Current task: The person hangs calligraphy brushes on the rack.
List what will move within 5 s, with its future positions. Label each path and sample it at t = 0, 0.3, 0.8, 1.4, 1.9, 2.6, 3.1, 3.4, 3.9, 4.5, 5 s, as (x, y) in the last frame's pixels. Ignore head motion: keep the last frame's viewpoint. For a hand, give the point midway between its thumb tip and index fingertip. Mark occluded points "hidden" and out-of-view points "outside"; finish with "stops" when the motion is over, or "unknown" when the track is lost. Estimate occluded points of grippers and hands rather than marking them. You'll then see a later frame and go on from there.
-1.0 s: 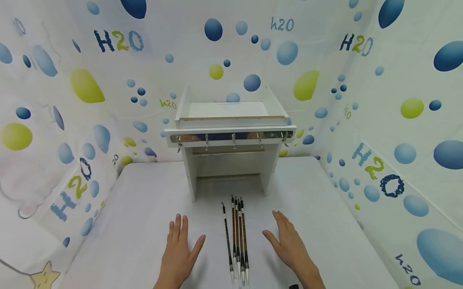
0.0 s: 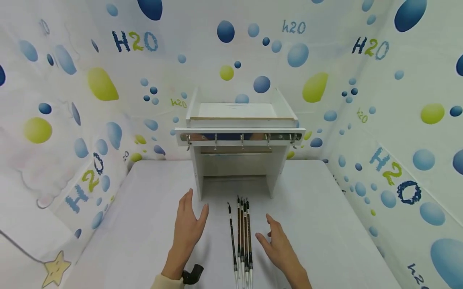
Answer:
brown calligraphy brush with gold lettering: (250, 240) (250, 240) (250, 240) (250, 240) (250, 239) (250, 239) (253, 237) (255, 232) (257, 221) (268, 209) (283, 200)
left hand: (194, 198) (193, 186) (189, 169) (191, 158) stops
right hand: (256, 224) (253, 225) (250, 228) (247, 233) (244, 237) (244, 239) (248, 238) (250, 232) (252, 223) (262, 217) (275, 208)

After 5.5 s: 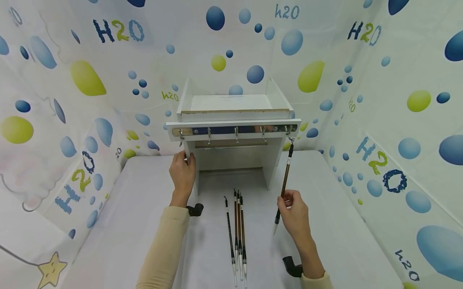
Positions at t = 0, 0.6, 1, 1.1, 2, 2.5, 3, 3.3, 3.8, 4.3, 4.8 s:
brown calligraphy brush with gold lettering: (284, 189) (284, 187) (283, 186) (282, 186) (282, 176) stops
right hand: (276, 196) (277, 194) (275, 192) (276, 192) (273, 185) (273, 182) (273, 182) (275, 182) (262, 192) (248, 209) (242, 218)

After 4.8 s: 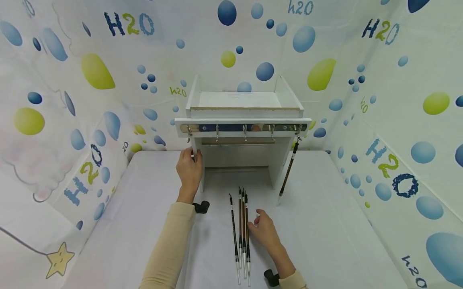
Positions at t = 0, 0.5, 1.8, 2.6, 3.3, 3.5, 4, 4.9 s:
dark brown calligraphy brush: (247, 233) (247, 232) (248, 232) (250, 223) (254, 210) (256, 206) (259, 201) (267, 190)
right hand: (247, 217) (244, 222) (242, 224) (243, 217) (247, 207) (249, 204) (252, 201) (261, 189)

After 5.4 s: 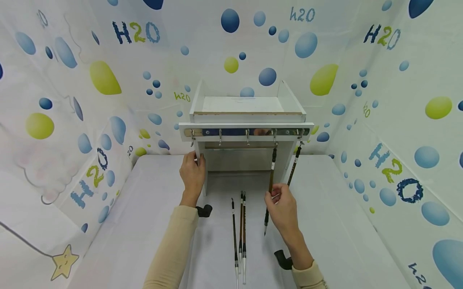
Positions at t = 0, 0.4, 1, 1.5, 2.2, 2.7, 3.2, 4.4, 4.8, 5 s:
dark brown calligraphy brush: (271, 191) (271, 188) (270, 185) (270, 179) (270, 175) stops
right hand: (264, 191) (265, 189) (264, 187) (263, 182) (263, 178) (264, 178) (257, 186) (240, 220) (239, 222) (238, 224)

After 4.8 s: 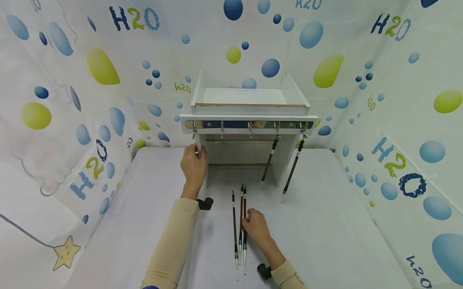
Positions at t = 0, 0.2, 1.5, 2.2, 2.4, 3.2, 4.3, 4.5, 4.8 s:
reddish-brown calligraphy brush: (245, 224) (245, 224) (247, 222) (248, 214) (248, 211) (250, 200) (250, 189) stops
right hand: (240, 216) (239, 217) (241, 216) (242, 207) (242, 204) (243, 197) (244, 188) (244, 187) (244, 185)

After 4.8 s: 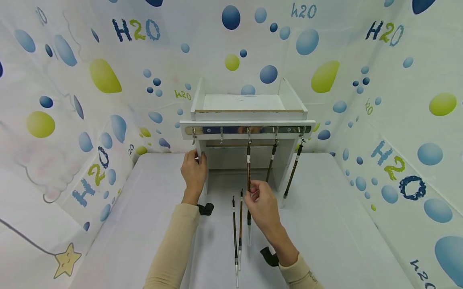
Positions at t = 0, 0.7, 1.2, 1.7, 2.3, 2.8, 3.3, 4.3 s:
reddish-brown calligraphy brush: (249, 189) (250, 186) (249, 181) (248, 176) (248, 174) stops
right hand: (243, 189) (244, 187) (244, 184) (243, 179) (242, 176) (245, 174) (271, 158) (307, 122)

